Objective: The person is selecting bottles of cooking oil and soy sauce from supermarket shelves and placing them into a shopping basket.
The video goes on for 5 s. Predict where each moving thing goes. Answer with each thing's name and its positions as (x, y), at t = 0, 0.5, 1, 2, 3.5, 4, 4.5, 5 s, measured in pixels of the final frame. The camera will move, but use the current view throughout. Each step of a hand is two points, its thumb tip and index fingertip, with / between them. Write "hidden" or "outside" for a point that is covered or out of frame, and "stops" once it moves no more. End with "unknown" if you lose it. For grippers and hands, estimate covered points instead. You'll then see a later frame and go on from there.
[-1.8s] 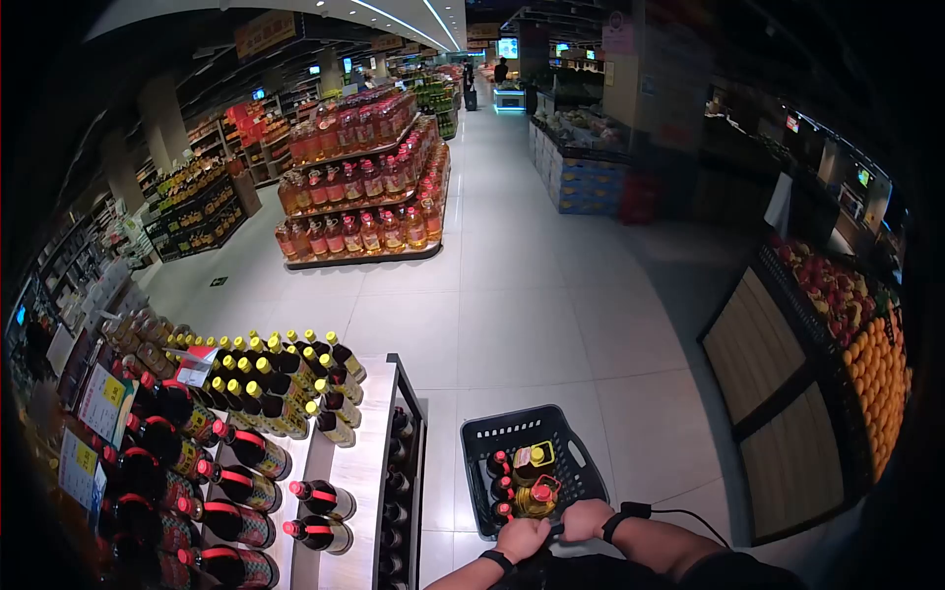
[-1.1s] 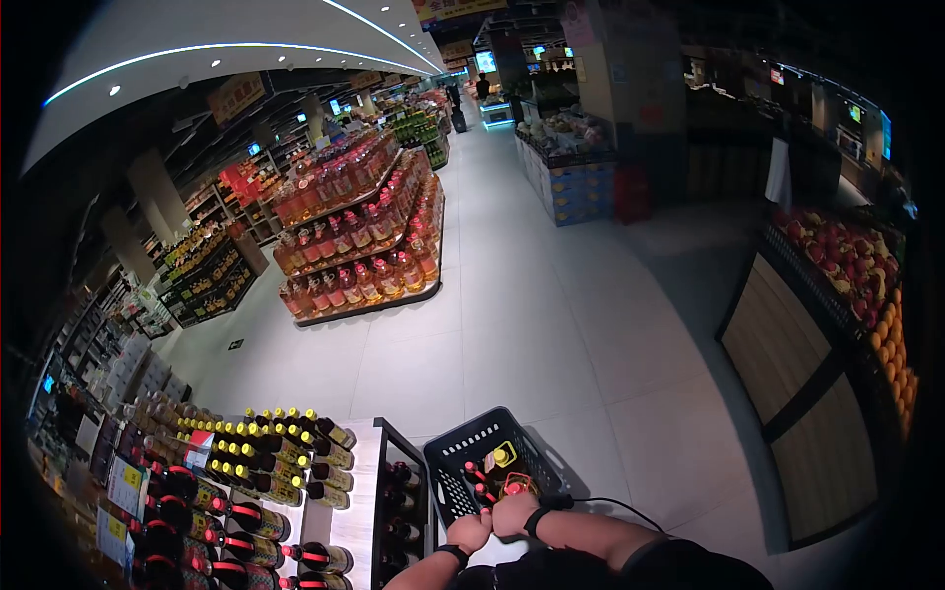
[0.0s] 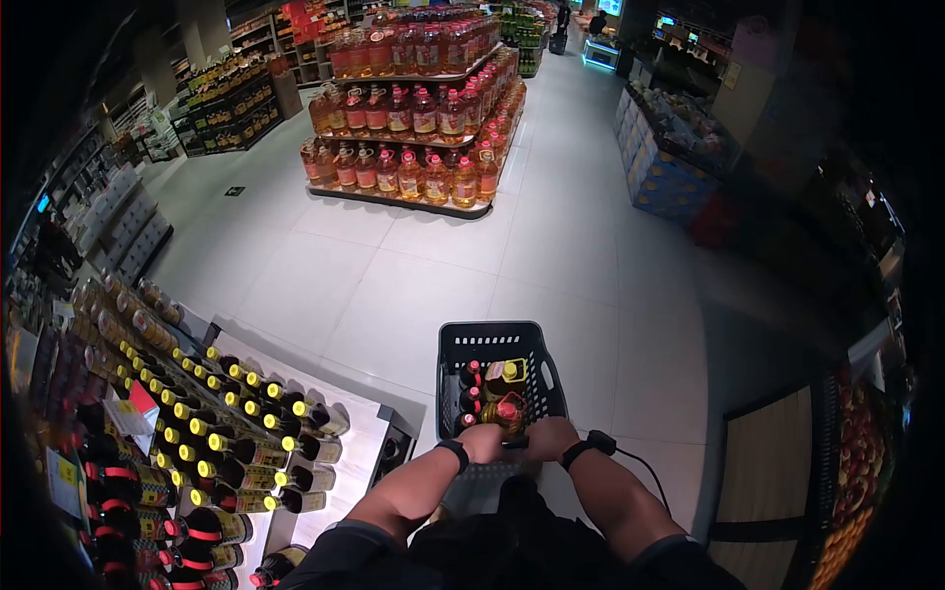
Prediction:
dark plastic wheeled shopping basket: (499, 383) (473, 278) (402, 230) (310, 173) (200, 183) (183, 190) (159, 204) (150, 199)
large amber oil bottle with yellow cap and tag: (506, 376) (476, 272) (398, 226) (312, 169) (202, 179) (183, 186) (160, 200) (150, 196)
golden oil bottle with red cap: (505, 412) (492, 300) (419, 244) (329, 175) (210, 182) (191, 188) (166, 203) (156, 198)
left hand: (512, 457)/(508, 444) (517, 327)/(509, 334) (462, 246)/(458, 254) (343, 183)/(339, 193) (213, 194)/(211, 198) (193, 196)/(192, 201) (171, 203)/(172, 207) (161, 196)/(160, 200)
right hand: (527, 451)/(538, 442) (529, 322)/(534, 315) (472, 246)/(475, 240) (345, 173)/(347, 175) (215, 181)/(218, 184) (196, 186)/(199, 187) (176, 194)/(178, 194) (166, 190)/(168, 190)

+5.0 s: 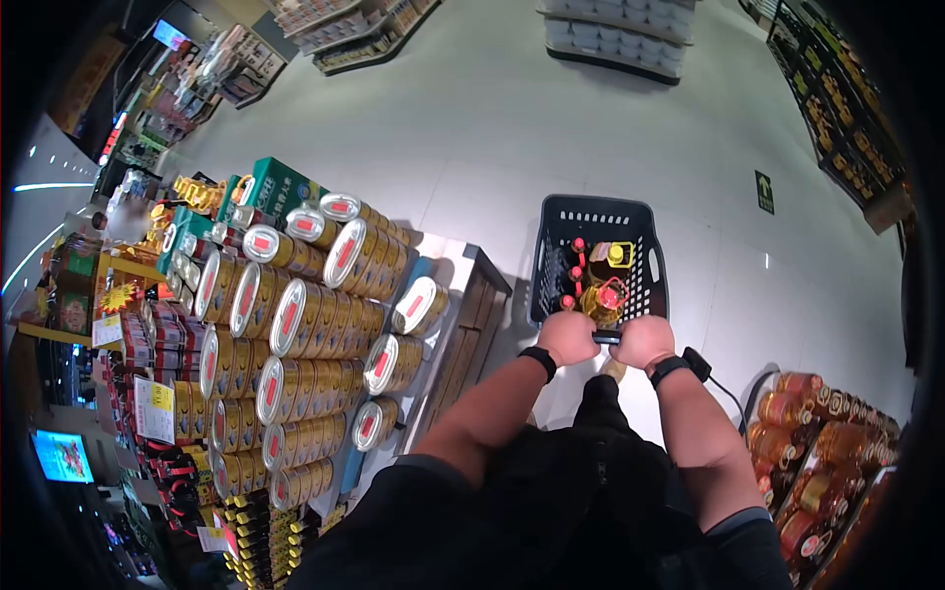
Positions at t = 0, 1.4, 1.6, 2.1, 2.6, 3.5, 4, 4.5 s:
dark plastic wheeled shopping basket: (598, 265) outside outside outside (317, 16) (264, 36) (234, 61) (218, 73)
large amber oil bottle with yellow cap and tag: (610, 258) (467, 67) (453, 52) (405, 38) (344, 54) (287, 62) (263, 83) (251, 93)
golden oil bottle with red cap: (602, 301) (515, 134) (495, 118) (446, 97) (392, 96) (328, 95) (307, 107) (292, 113)
left hand: (592, 346)/(586, 340) (523, 87)/(516, 92) (497, 72)/(492, 78) (435, 52)/(431, 57) (372, 54)/(371, 61) (301, 69)/(301, 72) (277, 81)/(278, 85) (266, 87)/(265, 91)
right hand: (619, 347)/(626, 343) (535, 82)/(538, 79) (507, 64)/(509, 62) (440, 42)/(443, 42) (381, 48)/(383, 48) (303, 58)/(305, 59) (281, 75)/(283, 74) (267, 80)/(270, 81)

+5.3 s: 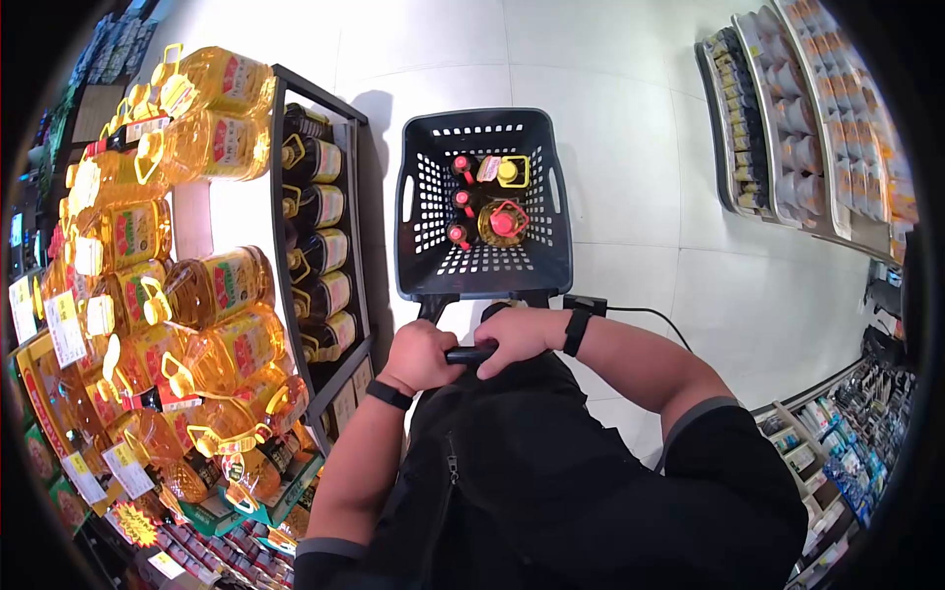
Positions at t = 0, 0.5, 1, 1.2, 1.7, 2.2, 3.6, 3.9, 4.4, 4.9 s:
dark plastic wheeled shopping basket: (484, 204) (479, 176) (476, 163) (472, 165) (309, 230) (309, 230) (309, 230) (309, 230) (423, 158) (482, 122)
large amber oil bottle with yellow cap and tag: (503, 173) (501, 152) (500, 137) (499, 139) (99, 125) (129, 240) (160, 247) (197, 215) stops
golden oil bottle with red cap: (502, 223) (499, 211) (499, 211) (499, 211) (499, 211) (499, 211) (499, 211) (499, 211) (479, 201) (503, 176)
left hand: (457, 361)/(446, 354) (452, 325)/(445, 316) (450, 317)/(442, 303) (445, 322)/(432, 312) (311, 179)/(356, 177) (211, 211)/(234, 189) (208, 258)/(205, 242) (216, 254)/(217, 232) (347, 231)/(359, 234) (458, 193)/(446, 223)
right hand: (481, 374)/(490, 354) (509, 163)/(523, 166) (497, 153)/(501, 154) (500, 141)/(501, 145) unknown

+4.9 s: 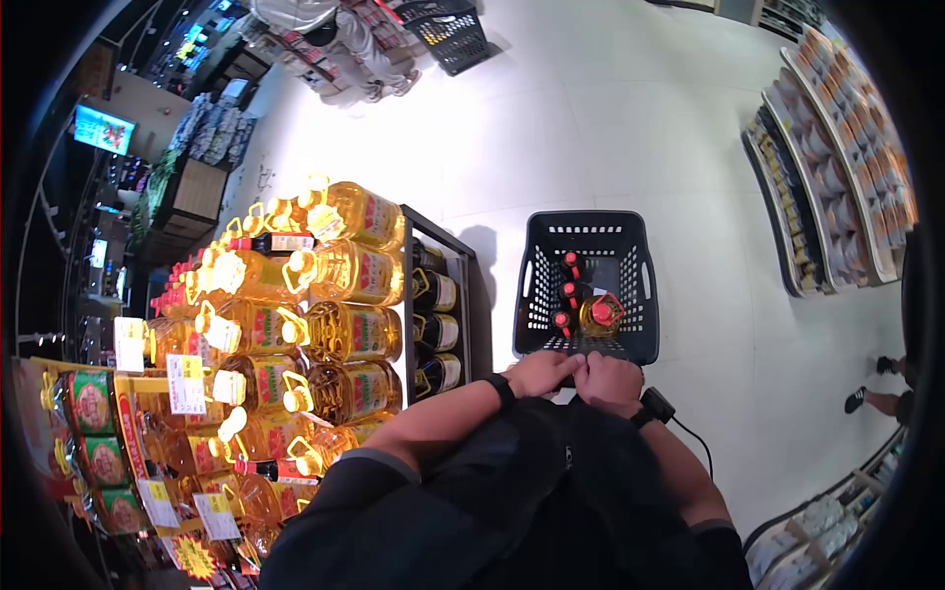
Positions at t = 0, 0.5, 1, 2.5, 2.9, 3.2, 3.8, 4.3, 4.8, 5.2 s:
dark plastic wheeled shopping basket: (586, 288) (577, 194) (507, 129) (328, 123) (300, 130) (286, 144) (257, 171) (241, 184) (237, 203) (239, 208)
golden oil bottle with red cap: (598, 314) (583, 214) (508, 127) (332, 107) (303, 111) (283, 128) (250, 158) (231, 170) (221, 197) (260, 207)
left hand: (579, 351)/(568, 368) (583, 229)/(579, 248) (552, 135)/(550, 136) (334, 93)/(336, 101) (299, 108)/(298, 114) (280, 122)/(281, 126) (248, 150)/(248, 153) (230, 166)/(230, 168) (220, 184)/(220, 187) (219, 190)/(217, 193)
right hand: (583, 360)/(593, 366) (597, 224)/(607, 231) (552, 109)/(557, 109) (325, 90)/(331, 90) (289, 103)/(298, 101) (271, 117)/(278, 115) (240, 146)/(246, 144) (222, 162)/(229, 159) (217, 182)/(223, 178) (250, 199)/(253, 195)

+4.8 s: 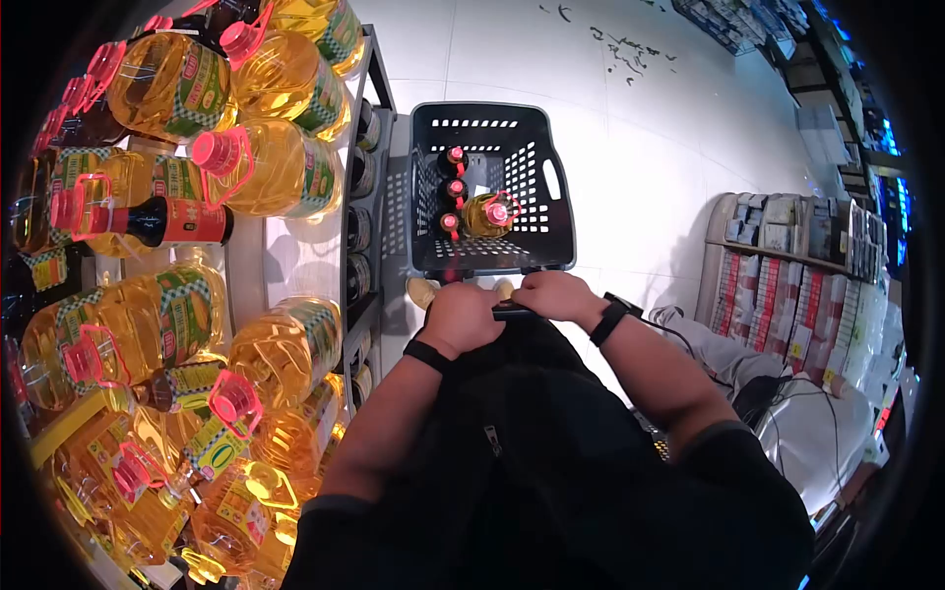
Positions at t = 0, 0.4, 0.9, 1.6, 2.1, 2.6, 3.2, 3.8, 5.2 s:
dark plastic wheeled shopping basket: (489, 189) (480, 174) (473, 179) (478, 213) (478, 213) (478, 213) (478, 213) (485, 183) outside
golden oil bottle with red cap: (489, 215) (488, 209) (492, 214) (528, 174) (412, 221) (349, 219) (324, 226) (268, 248) (268, 248)
left hand: (498, 321)/(487, 312) (486, 290)/(480, 277) (476, 293)/(473, 285) (384, 240)/(424, 232) (317, 336)/(345, 301) (305, 330)/(315, 302) (312, 312)/(318, 301) (482, 298)/(479, 298) outside
right hand: (519, 292)/(528, 299) (502, 196)/(514, 192) (492, 208)/(497, 207) (677, 211)/(676, 217) (237, 474)/(257, 472) (205, 406)/(215, 383) (188, 358)/(155, 324) (541, 288)/(552, 302) outside

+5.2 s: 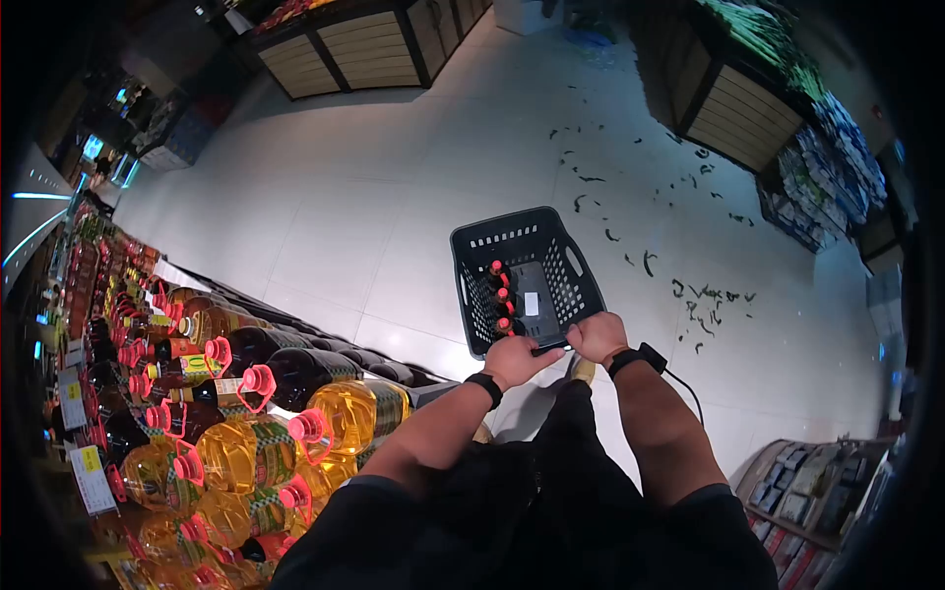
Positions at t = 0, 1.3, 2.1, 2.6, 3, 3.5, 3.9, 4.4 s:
dark plastic wheeled shopping basket: (526, 283) (354, 179) (264, 170) (232, 189) (210, 194) (201, 204) (202, 213) (201, 222)
left hand: (559, 354)/(530, 359) (362, 141)/(361, 158) (258, 131)/(256, 143) (216, 156)/(217, 162) (197, 165)/(199, 170) (183, 178)/(184, 183) (175, 189)/(178, 192) (173, 202)/(173, 203)
right hand: (572, 329)/(583, 338) (368, 131)/(379, 132) (257, 123)/(266, 121) (216, 146)/(225, 143) (195, 156)/(203, 154) (184, 169)/(190, 166) (180, 179)/(185, 176) (196, 219)/(201, 216)

